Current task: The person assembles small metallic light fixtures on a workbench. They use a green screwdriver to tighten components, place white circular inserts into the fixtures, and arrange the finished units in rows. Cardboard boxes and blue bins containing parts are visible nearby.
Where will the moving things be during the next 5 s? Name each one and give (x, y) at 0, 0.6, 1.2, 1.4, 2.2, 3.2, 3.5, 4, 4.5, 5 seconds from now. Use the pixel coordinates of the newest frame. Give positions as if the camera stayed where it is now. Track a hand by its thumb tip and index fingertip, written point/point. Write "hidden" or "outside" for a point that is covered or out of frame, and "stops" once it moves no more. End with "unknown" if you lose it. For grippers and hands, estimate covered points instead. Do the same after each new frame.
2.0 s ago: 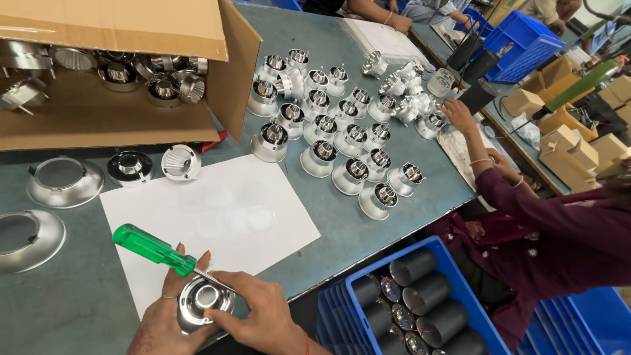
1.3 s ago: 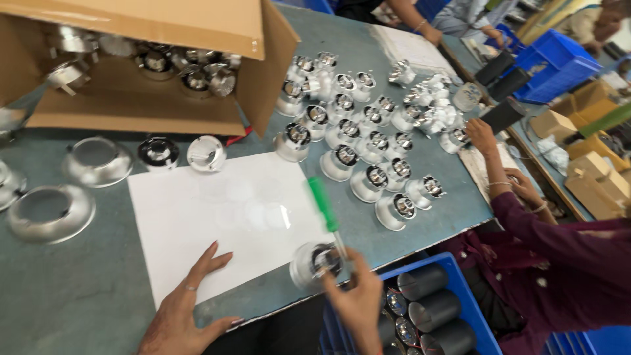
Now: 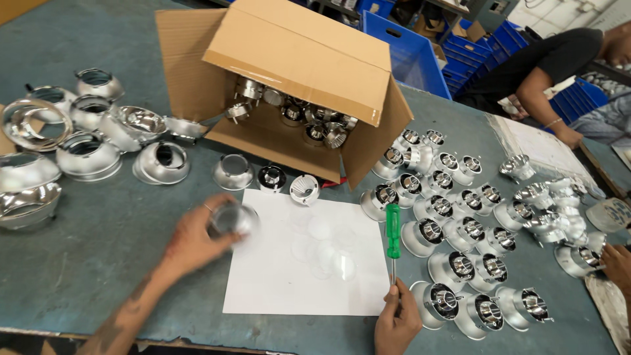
green-handled screwdriver: (393, 242) (378, 245) (375, 249) (367, 250) (369, 245) (278, 231) (275, 232) (275, 230) (274, 232) (267, 234)
silver conical fixture housing: (233, 221) (263, 285) (263, 285) (263, 285) (263, 285) (270, 285) (260, 288) (267, 285) (269, 287) (263, 290)
chrome reflector insert: (304, 189) (303, 188) (240, 246) (211, 256) (223, 253) (235, 274) (255, 283) (267, 281) (269, 282) (263, 286)
left hand: (242, 238)/(230, 201) (292, 216)/(322, 202) (238, 267)/(245, 235) (216, 268)/(220, 235) (234, 271)/(221, 229) (247, 304)/(232, 237) (261, 312)/(256, 243) (271, 310)/(266, 242) (280, 310)/(267, 252) (271, 315)/(263, 257)
right hand: (394, 286)/(397, 277) (382, 293)/(385, 283) (381, 297)/(382, 288) (379, 297)/(378, 289) (380, 290)/(382, 281) (288, 282)/(287, 262) (290, 286)/(286, 262) (293, 294)/(287, 265) (293, 294)/(293, 259) (293, 297)/(286, 263)

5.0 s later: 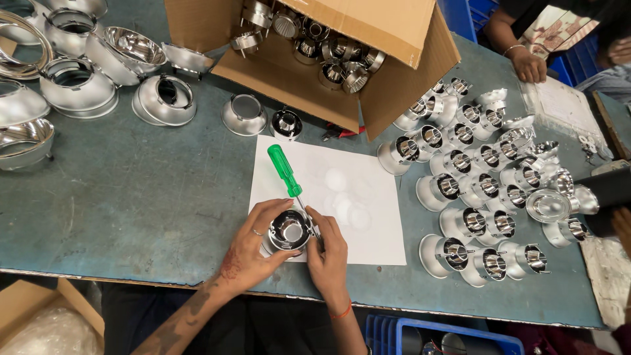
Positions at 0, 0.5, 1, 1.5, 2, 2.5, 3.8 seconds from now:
green-handled screwdriver: (289, 179) (289, 181) (289, 182) (293, 179) (267, 257) (282, 257) (354, 234)
silver conical fixture housing: (288, 233) (288, 233) (290, 234) (290, 238) (274, 244) (280, 239) (288, 240)
chrome reflector insert: (291, 230) (292, 229) (294, 230) (295, 234) (275, 242) (280, 238) (298, 236)
left hand: (297, 256)/(290, 202) (295, 260)/(296, 196) (296, 258)/(296, 205) (301, 259)/(295, 210) (283, 255)/(276, 216) (279, 252)/(273, 213) (301, 262)/(284, 192)
right hand: (315, 240)/(308, 208) (317, 236)/(309, 210) (317, 237)/(309, 212) (320, 236)/(314, 210) (299, 311)/(303, 309) (318, 315)/(319, 304) (369, 295)/(368, 269)

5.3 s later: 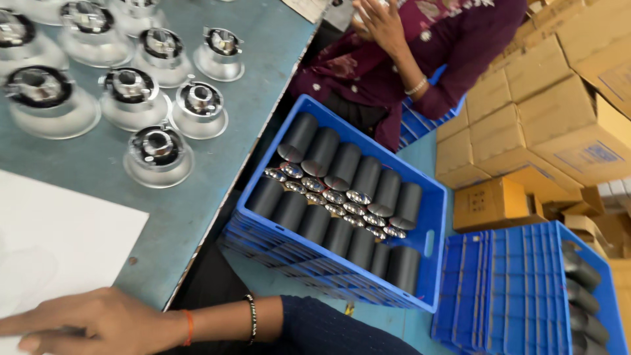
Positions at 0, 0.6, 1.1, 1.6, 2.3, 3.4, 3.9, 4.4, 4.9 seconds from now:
green-handled screwdriver: hidden hidden outside (38, 251) (30, 288) (40, 349) (68, 279) (74, 286) outside

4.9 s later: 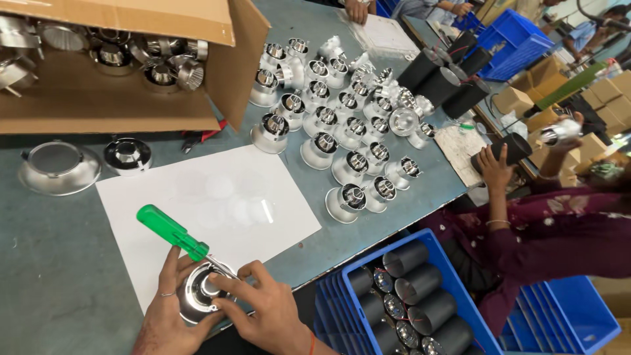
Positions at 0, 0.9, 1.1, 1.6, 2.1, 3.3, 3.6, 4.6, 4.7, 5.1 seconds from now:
green-handled screwdriver: (185, 242) (317, 132) (302, 138) (285, 148) (280, 151) (274, 155) (214, 174) (145, 213) (144, 212) (150, 206)
silver conical fixture housing: (205, 294) (315, 175) stops
chrome reflector insert: (209, 287) (323, 168) stops
silver conical fixture housing: (59, 168) (59, 168) (59, 168) (72, 147) (153, 212) (181, 254) (181, 254) (174, 273) (174, 272) (167, 272)
chrome reflector insert: (127, 155) (127, 155) (127, 155) (127, 155) (127, 155) (135, 223) (143, 233) (94, 250) (100, 258) (175, 260)
left hand: (227, 308)/(177, 237) (224, 289)/(182, 232) (205, 263)/(169, 221) (105, 147)/(17, 118) (173, 230)/(141, 174) (156, 231)/(126, 196) (161, 247)/(132, 210) (124, 262)/(69, 226) (134, 271)/(83, 232) (195, 283)/(153, 238)
right hand: (217, 303)/(213, 279) (327, 179)/(322, 165) (313, 189)/(305, 177) (303, 193)/(297, 183) (300, 195)/(293, 187) (296, 201)/(287, 189) (234, 241)/(238, 209) (187, 300)/(187, 245) (187, 299)/(186, 242) (195, 281)/(186, 230)

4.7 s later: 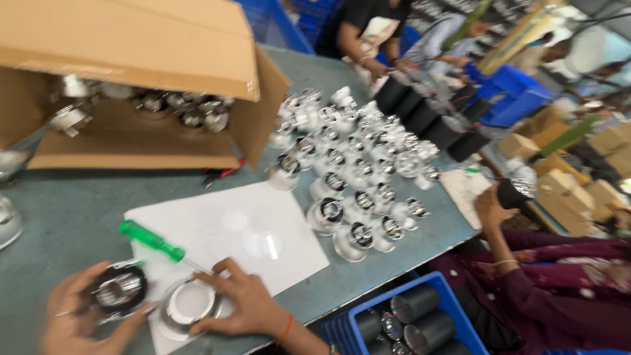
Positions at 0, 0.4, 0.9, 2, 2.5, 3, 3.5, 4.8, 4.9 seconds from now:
green-handled screwdriver: (164, 247) (170, 241) (170, 245) (170, 244) (194, 226) (244, 241) (205, 237) (254, 276) (216, 291)
chrome reflector insert: (118, 290) (187, 295) (196, 301) (204, 293) (195, 291) (210, 299) (212, 298) (202, 293) (204, 294)
left hand: (147, 305)/(107, 264) (205, 319)/(171, 272) (200, 332)/(192, 282) (211, 319)/(204, 275) (213, 309)/(187, 264) (227, 313)/(196, 279) (232, 320)/(199, 276) (226, 315)/(191, 270) (224, 315)/(193, 273)
right hand: (195, 336)/(199, 277) (204, 317)/(200, 265) (207, 320)/(199, 269) (206, 319)/(206, 278) (227, 293)/(219, 258) (261, 301)/(255, 286) (235, 292)/(226, 279) (290, 327)/(270, 306) (285, 332)/(261, 309)

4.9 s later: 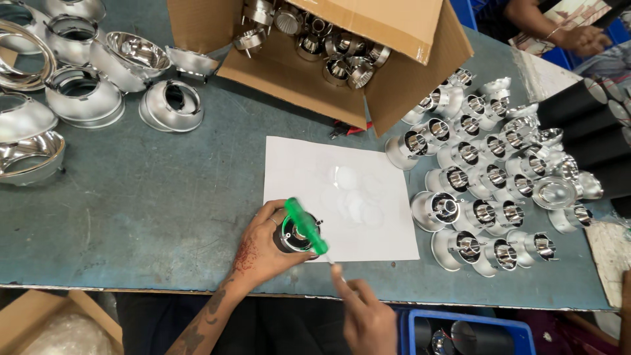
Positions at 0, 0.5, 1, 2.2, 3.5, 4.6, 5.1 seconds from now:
green-handled screwdriver: (312, 234) (387, 238) (333, 224) (308, 239) (327, 236) (357, 227) (358, 227)
silver conical fixture housing: (298, 235) (300, 243) (300, 245) (285, 239) (297, 234) (298, 236) (290, 229)
chrome reflector insert: (302, 232) (307, 239) (307, 240) (287, 234) (300, 231) (304, 230) (292, 224)
left hand: (312, 258)/(298, 210) (311, 265)/(287, 186) (308, 267)/(282, 185) (305, 260)/(272, 185) (315, 261)/(283, 181) (310, 258)/(291, 184) (311, 257)/(273, 183)
right hand: (357, 300)/(345, 269) (382, 292)/(386, 269) (361, 288)/(353, 254) (349, 301)/(340, 276) (352, 295)/(346, 265) (369, 287)/(371, 261) (367, 289)/(372, 264)

